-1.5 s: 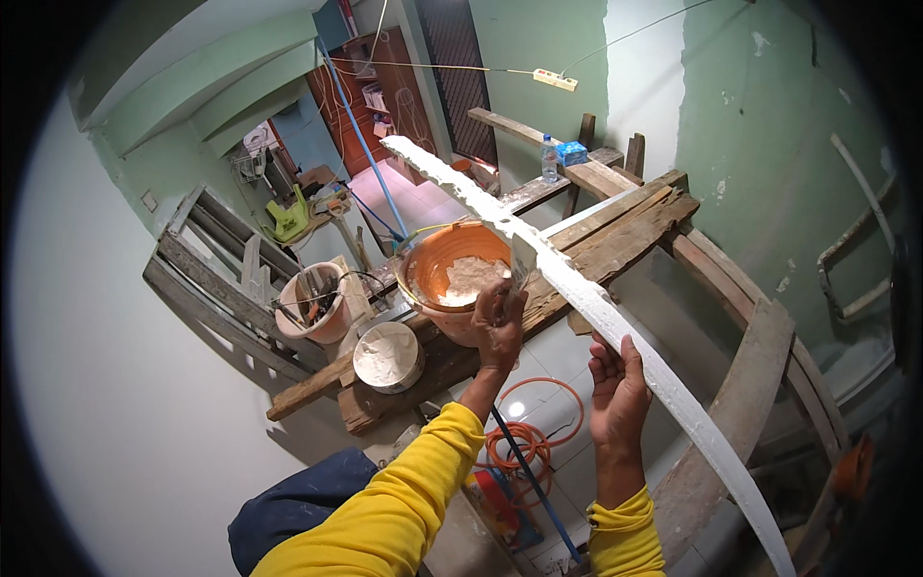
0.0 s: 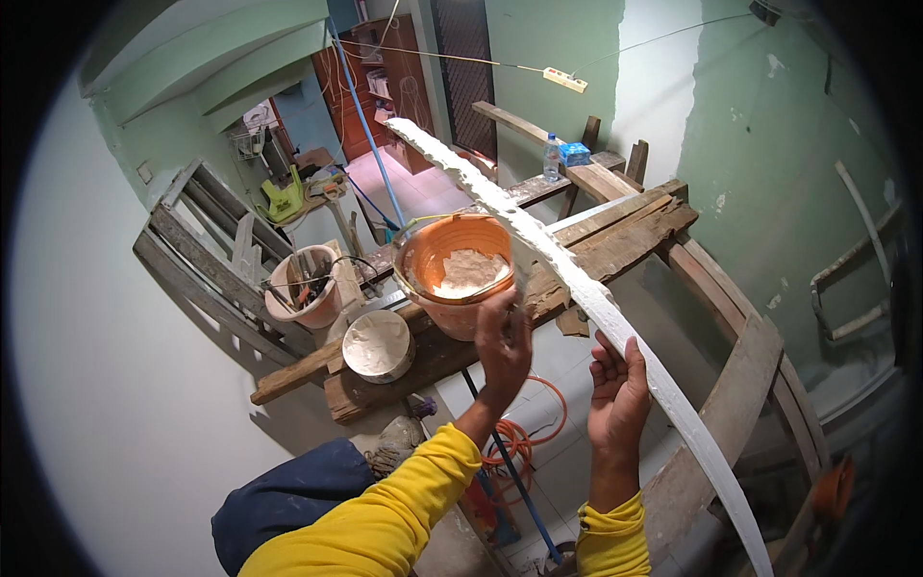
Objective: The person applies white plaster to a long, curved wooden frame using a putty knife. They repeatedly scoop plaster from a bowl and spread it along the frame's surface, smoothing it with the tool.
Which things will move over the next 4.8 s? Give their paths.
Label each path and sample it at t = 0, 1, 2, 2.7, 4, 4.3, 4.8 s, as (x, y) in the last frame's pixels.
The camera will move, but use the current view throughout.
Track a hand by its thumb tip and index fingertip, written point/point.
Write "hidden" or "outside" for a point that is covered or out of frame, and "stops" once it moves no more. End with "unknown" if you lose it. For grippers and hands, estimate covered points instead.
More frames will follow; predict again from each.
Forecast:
long white cornice strip: (652, 375) (657, 381) (615, 420) (588, 415) stops
putty knife: (516, 296) (533, 336) (546, 230) (420, 377) (408, 354) (421, 369) (607, 545)
white plaster bowl: (378, 346) (378, 346) (378, 346) (378, 346) (376, 351) (380, 370) (574, 478)
left hand: (526, 310)/(515, 296) (527, 354)/(523, 339) (522, 246)/(546, 236) (418, 387)/(423, 377) (345, 329)/(350, 329) (337, 352)/(354, 352) (530, 454)/(531, 447)
right hand: (637, 341)/(621, 331) (639, 342)/(623, 330) (594, 386)/(579, 377) (514, 421)/(512, 404) (400, 373)/(412, 377) (416, 394)/(428, 389) (611, 561)/(620, 548)

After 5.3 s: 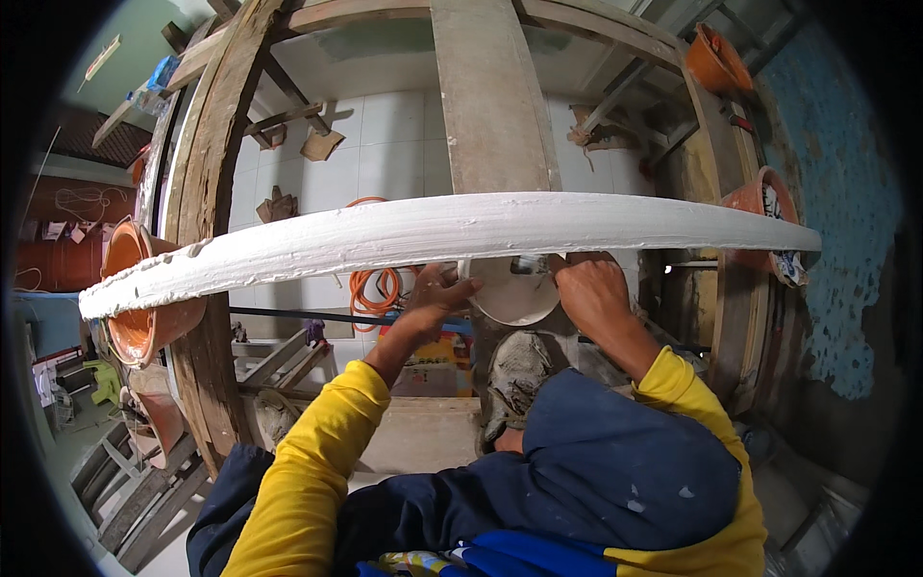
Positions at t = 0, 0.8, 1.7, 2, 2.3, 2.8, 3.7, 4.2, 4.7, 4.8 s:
long white cornice strip: (440, 229) (440, 229) (381, 232) (316, 247) (279, 253) (259, 258) (272, 259) (262, 256) (271, 258) (273, 259)
putty knife: (539, 264) (557, 268) (572, 268) (469, 192) (372, 175) (243, 216) (333, 207) (240, 219) (286, 216) (307, 212)
white plaster bowl: (513, 286) (516, 284) (372, 295) stops
left hand: (476, 281)/(466, 273) (481, 277)/(474, 283) (242, 263)/(249, 245) (195, 291)/(216, 249) (178, 334)/(202, 262) (204, 275)/(207, 258) (205, 281)/(205, 257) (206, 284)/(203, 257) stops
right hand: (567, 283)/(565, 273) (571, 281)/(574, 264) (584, 286)/(590, 269) (506, 246)/(507, 227) (389, 217)/(392, 196) (260, 242)/(255, 222) (331, 240)/(328, 213) (249, 232)/(239, 216) (295, 217)/(279, 205) (313, 217)/(299, 202)

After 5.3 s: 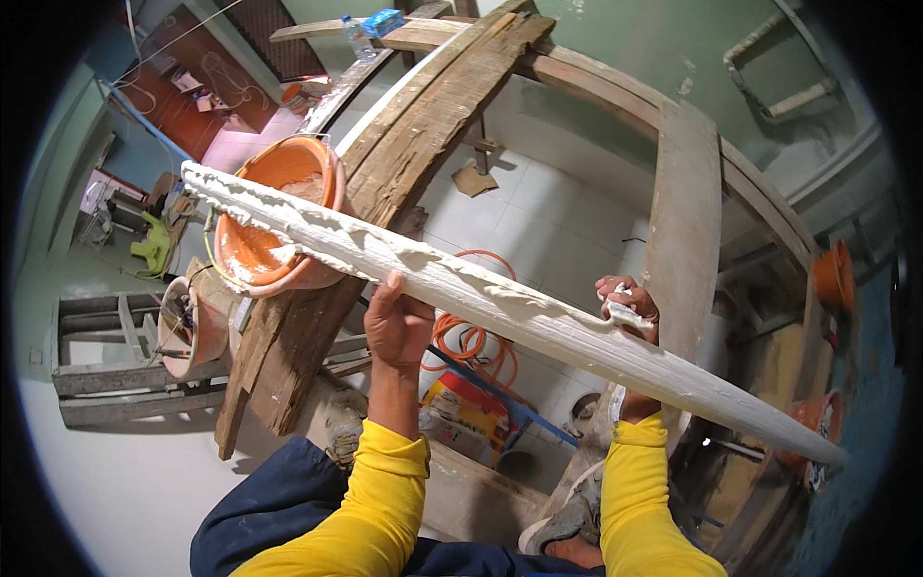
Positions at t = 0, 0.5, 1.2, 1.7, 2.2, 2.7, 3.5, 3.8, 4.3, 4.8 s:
long white cornice strip: (505, 312) (489, 303) (516, 317) (518, 315) (513, 314) (518, 315) (513, 313) (517, 313) (517, 304) (569, 329)
putty knife: (626, 314) (483, 245) (639, 294) (599, 269) (581, 309) (589, 290) (602, 297) (556, 284) (526, 396) (702, 402)
left hand: (394, 280)/(397, 248) (401, 280)/(407, 244) (382, 278)/(394, 247) (386, 279)/(394, 246) (386, 279)/(395, 247) (386, 280)/(394, 248) (386, 281)/(396, 248) (389, 279)/(396, 246) (403, 262)/(409, 241) (484, 397)/(514, 368)
right hand: (601, 316)/(612, 301) (494, 253)/(496, 237) (627, 303)/(631, 294) (595, 305)/(589, 278) (599, 319)/(582, 303) (567, 290)/(584, 272) (591, 302)/(597, 287) (555, 311)/(561, 288) (527, 422)/(504, 411) (681, 454)/(645, 430)

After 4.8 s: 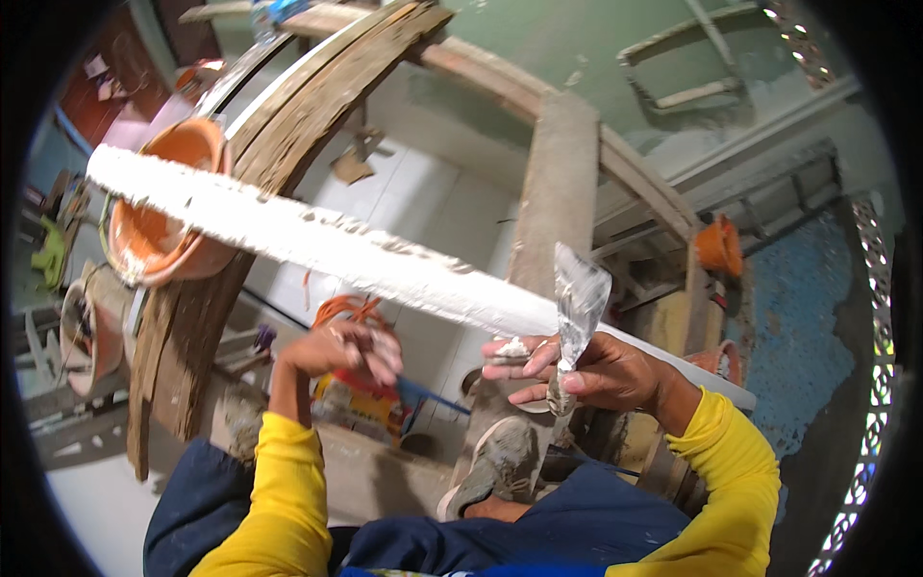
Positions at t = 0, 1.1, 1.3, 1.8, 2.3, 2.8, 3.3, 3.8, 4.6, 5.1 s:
putty knife: (573, 335) (578, 273) (585, 298) (577, 284) (587, 266) (590, 276) (573, 255) (583, 287) (592, 282) (603, 297)
left hand: (367, 362)/(392, 336) (567, 313)/(565, 307) (570, 308)/(572, 318) (562, 296)/(562, 305) (575, 309)/(564, 288) (578, 317)/(566, 298) (555, 289)/(554, 282) (564, 301)/(568, 307) (561, 310)/(569, 306) (575, 327)/(582, 318)
right hand: (563, 384)/(522, 365) (691, 352)/(703, 263) (627, 325)/(624, 305) (624, 317)/(624, 319) (649, 346)/(645, 345) (643, 348)/(638, 350) (667, 335)/(667, 268) (715, 317)/(704, 275) (658, 330)/(646, 287) (683, 327)/(657, 282)

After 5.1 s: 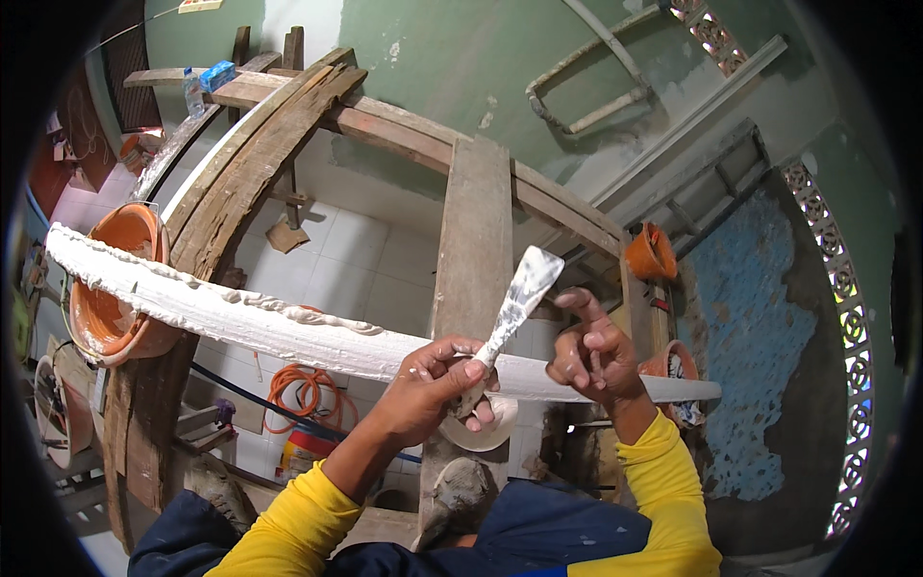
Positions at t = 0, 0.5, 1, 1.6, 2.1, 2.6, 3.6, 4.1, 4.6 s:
long white cornice strip: (369, 351) (369, 351) (369, 351) (369, 351) (369, 351) (369, 351) (339, 378) (346, 385) (341, 378)
putty knife: (503, 330) (569, 443) (520, 441) (494, 408) (484, 409) (463, 392) (404, 341) (473, 341) (383, 314)
left hand: (478, 363)/(489, 353) (558, 465)/(558, 445) (442, 406)/(424, 407) (433, 414)/(426, 409) (432, 426)/(426, 409) (371, 376)/(383, 363) (385, 369)/(379, 355) stops
right hand: (590, 342)/(555, 305) (545, 483)/(546, 453) (539, 457)/(541, 450) (500, 424)/(510, 423) (495, 413)/(496, 407) (516, 406)/(513, 396) (425, 359)/(418, 336) (477, 351)/(480, 342) (404, 331)/(405, 318)

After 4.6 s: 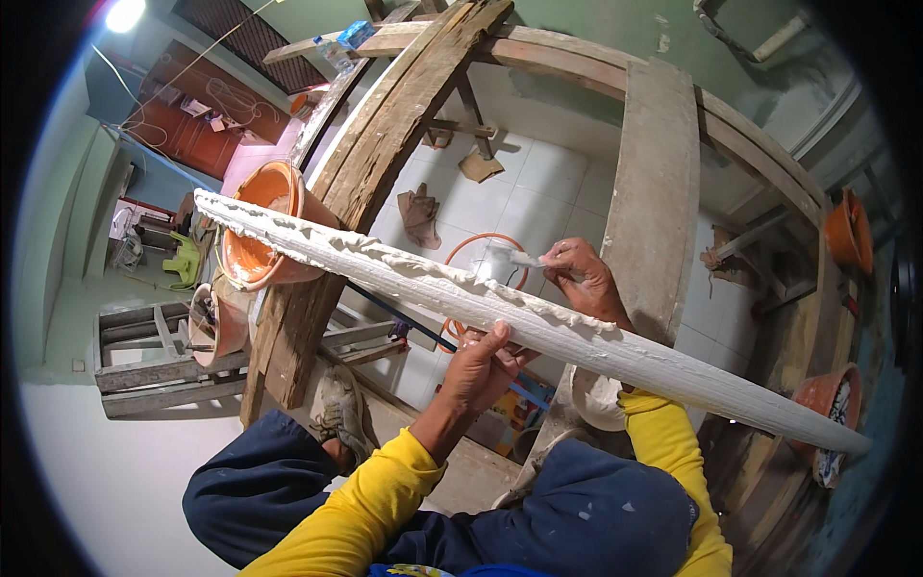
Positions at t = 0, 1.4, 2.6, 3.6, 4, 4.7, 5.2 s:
long white cornice strip: (505, 314) (545, 330) (571, 339) (565, 336) (575, 337) (589, 341) (584, 342)
putty knife: (522, 260) hidden (641, 392) (637, 326) (681, 342) (713, 361) (701, 339)
left hand: (501, 327)/(509, 305) (473, 318)/(506, 299) (525, 321)/(532, 309) (526, 331)/(534, 309) (515, 328)/(528, 307) stops
right hand: (547, 281)/(544, 267) (643, 379)/(648, 364) (656, 405)/(657, 399) (637, 343)/(640, 322) (671, 352)/(678, 337) (707, 369)/(706, 353) (694, 349)/(707, 339)

